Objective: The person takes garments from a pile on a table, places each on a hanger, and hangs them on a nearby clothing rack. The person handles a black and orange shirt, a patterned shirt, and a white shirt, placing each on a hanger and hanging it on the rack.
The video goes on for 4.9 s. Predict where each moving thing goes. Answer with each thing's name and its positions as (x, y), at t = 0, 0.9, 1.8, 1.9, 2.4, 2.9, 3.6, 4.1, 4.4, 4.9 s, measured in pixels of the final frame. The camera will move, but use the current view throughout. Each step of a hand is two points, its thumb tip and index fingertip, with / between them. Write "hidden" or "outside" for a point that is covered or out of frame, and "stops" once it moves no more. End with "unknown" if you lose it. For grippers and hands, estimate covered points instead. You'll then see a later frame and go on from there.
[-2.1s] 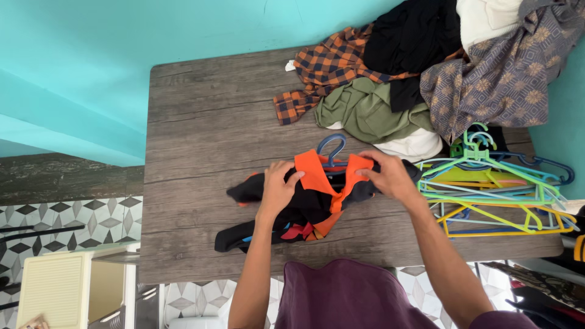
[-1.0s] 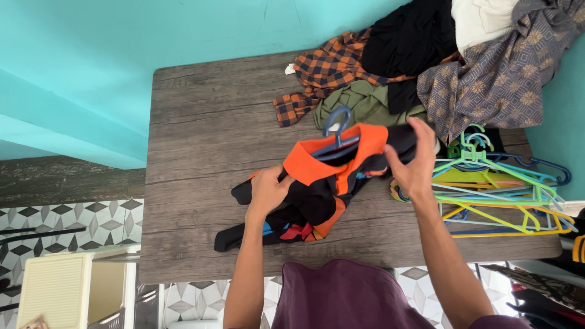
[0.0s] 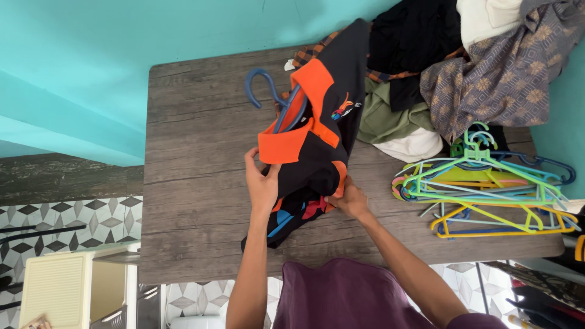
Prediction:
black and orange polo shirt: (315, 151) (322, 152) (318, 151) (319, 150) (313, 150) (310, 161) (349, 173) (425, 197) (508, 226) outside
dark blue plastic hanger: (285, 109) (284, 120) (269, 127) (271, 127) (271, 129) (267, 142) (273, 156) (336, 160) (406, 165) (545, 207)
left hand: (279, 157)/(263, 147) (285, 171)/(273, 160) (274, 174)/(263, 162) (277, 175)/(266, 163) (277, 175)/(268, 166) (279, 189)/(273, 177) (290, 212)/(288, 198) (342, 230)/(337, 207) (395, 244)/(389, 216) (487, 273)/(491, 249)
right hand: (326, 201)/(342, 180) (356, 178)/(368, 161) (351, 205)/(368, 164) (351, 197)/(363, 164) (347, 219)/(344, 168) (348, 217)/(347, 186) (405, 215)/(435, 184) (488, 265)/(538, 244) (554, 314)/outside outside

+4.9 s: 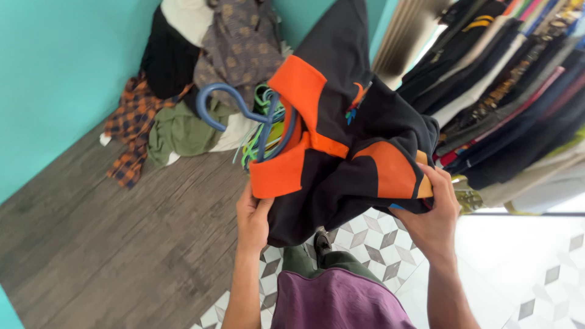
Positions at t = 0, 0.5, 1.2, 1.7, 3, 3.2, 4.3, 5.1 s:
black and orange polo shirt: (343, 151) (387, 151) (405, 166) (455, 180) (488, 209) (488, 204) outside outside
dark blue plastic hanger: (268, 122) (348, 113) (401, 118) (458, 137) (519, 203) (526, 188) outside outside
left hand: (272, 189)/(270, 171) (311, 173)/(315, 149) (338, 160)/(350, 143) (386, 162)/(395, 153) (436, 178)/(443, 172) (443, 165)/(447, 158) (539, 165)/(550, 147) outside
right hand: (387, 202)/(418, 166) (394, 220)/(424, 181) (380, 225)/(406, 191) (406, 224)/(432, 197) (542, 237)/(552, 236) (545, 228)/(550, 227) outside outside

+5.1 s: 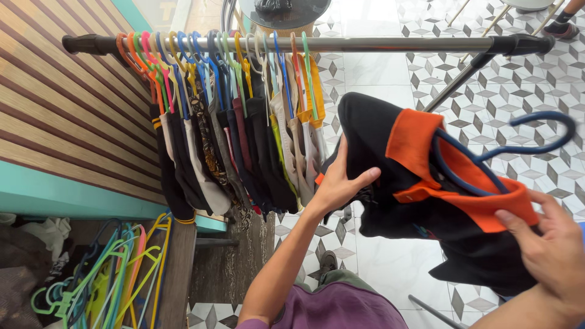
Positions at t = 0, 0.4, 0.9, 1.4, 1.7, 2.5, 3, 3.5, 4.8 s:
black and orange polo shirt: (430, 201) (403, 185) (373, 169) (368, 139) (362, 129) (351, 125) (349, 128) (349, 128) (329, 114)
dark blue plastic hanger: (475, 162) (421, 148) (384, 122) (377, 82) (372, 71) (362, 69) (362, 69) (362, 69) (339, 58)
left hand: (375, 174)/(348, 130) (372, 153)/(345, 124) (372, 153)/(352, 125) (369, 165)/(362, 142) (370, 170)/(364, 147) (357, 192)/(353, 166) (326, 178)/(324, 161) (304, 93)/(296, 64) (296, 72)/(294, 36)
right hand: (503, 214)/(513, 192) (444, 199)/(457, 177) (398, 175)/(412, 149) (385, 138)/(401, 108) (377, 119)/(387, 94) (358, 158)/(373, 121) (341, 173)/(373, 138) (379, 88)/(394, 40) (340, 72)/(335, 35)

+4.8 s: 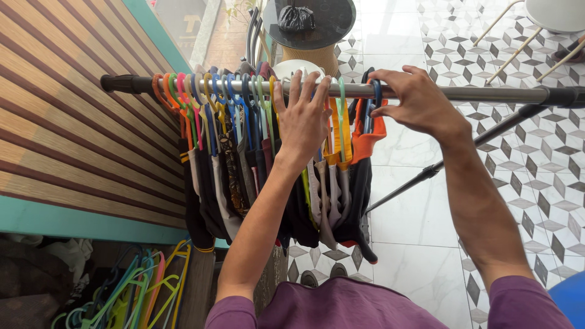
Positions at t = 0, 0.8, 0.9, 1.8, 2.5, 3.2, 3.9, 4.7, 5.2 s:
dark blue plastic hanger: (374, 102) (361, 102) (361, 101) (352, 107) (352, 107) (352, 107) (352, 107) (352, 107) hidden
left hand: (327, 114)/(328, 80) (343, 113)/(341, 76) (336, 114)/(335, 77) (333, 120)/(325, 78) (299, 186)/(284, 163) (290, 235)/(279, 215) (297, 257)/(284, 237) (257, 311)/(239, 299) outside
right hand: (373, 116)/(370, 79) (358, 117)/(357, 78) (357, 116)/(357, 79) (344, 119)/(346, 69) (329, 193)/(335, 163) (322, 244)/(330, 214) (324, 267)/(329, 236) (286, 306)/(278, 277) outside

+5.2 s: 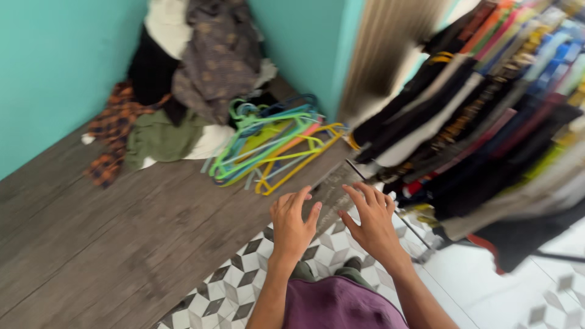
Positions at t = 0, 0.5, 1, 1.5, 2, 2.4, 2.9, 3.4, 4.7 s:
gray-purple patterned shirt: (218, 59) (218, 59) (218, 59) (218, 59) (218, 59) (218, 59) (218, 59) (207, 44) (101, 144)
left hand: (320, 206)/(310, 189) (238, 217)/(225, 200) (204, 220)/(191, 208) (205, 187)/(194, 176) (210, 160)/(201, 151) (206, 145)/(198, 138) (203, 146)/(196, 142) (195, 134)/(185, 128) (101, 171)/(85, 166)
right hand: (341, 214)/(345, 187) (260, 221)/(258, 195) (234, 219)/(229, 194) (231, 193)/(225, 172) (235, 164)/(227, 143) (223, 117)/(218, 102) (216, 53)/(229, 14) (198, 28)/(197, 19) (92, 142)/(72, 132)

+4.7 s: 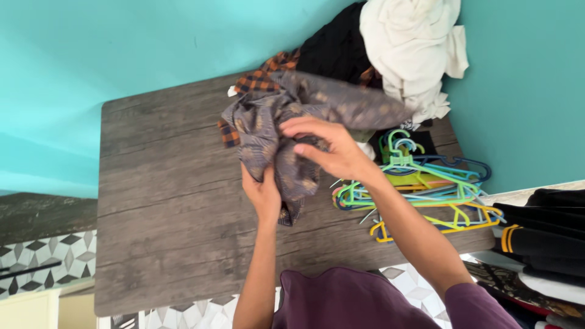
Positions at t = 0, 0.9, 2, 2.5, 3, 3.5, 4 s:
gray-purple patterned shirt: (283, 137) (277, 201) (260, 233) (281, 212) (280, 214) (289, 214) (296, 206)
left hand: (269, 162)/(257, 149) (227, 198)/(239, 192) (228, 229)/(224, 202) (230, 229)/(236, 213) (226, 211)/(226, 193) (251, 208)/(260, 194) (245, 181)/(236, 178)
right hand: (299, 150)/(289, 134) (292, 184)/(303, 159) (254, 238)/(248, 217) (315, 191)/(309, 163) (308, 220)/(299, 210) (310, 182)/(305, 164) (314, 163)/(315, 158)

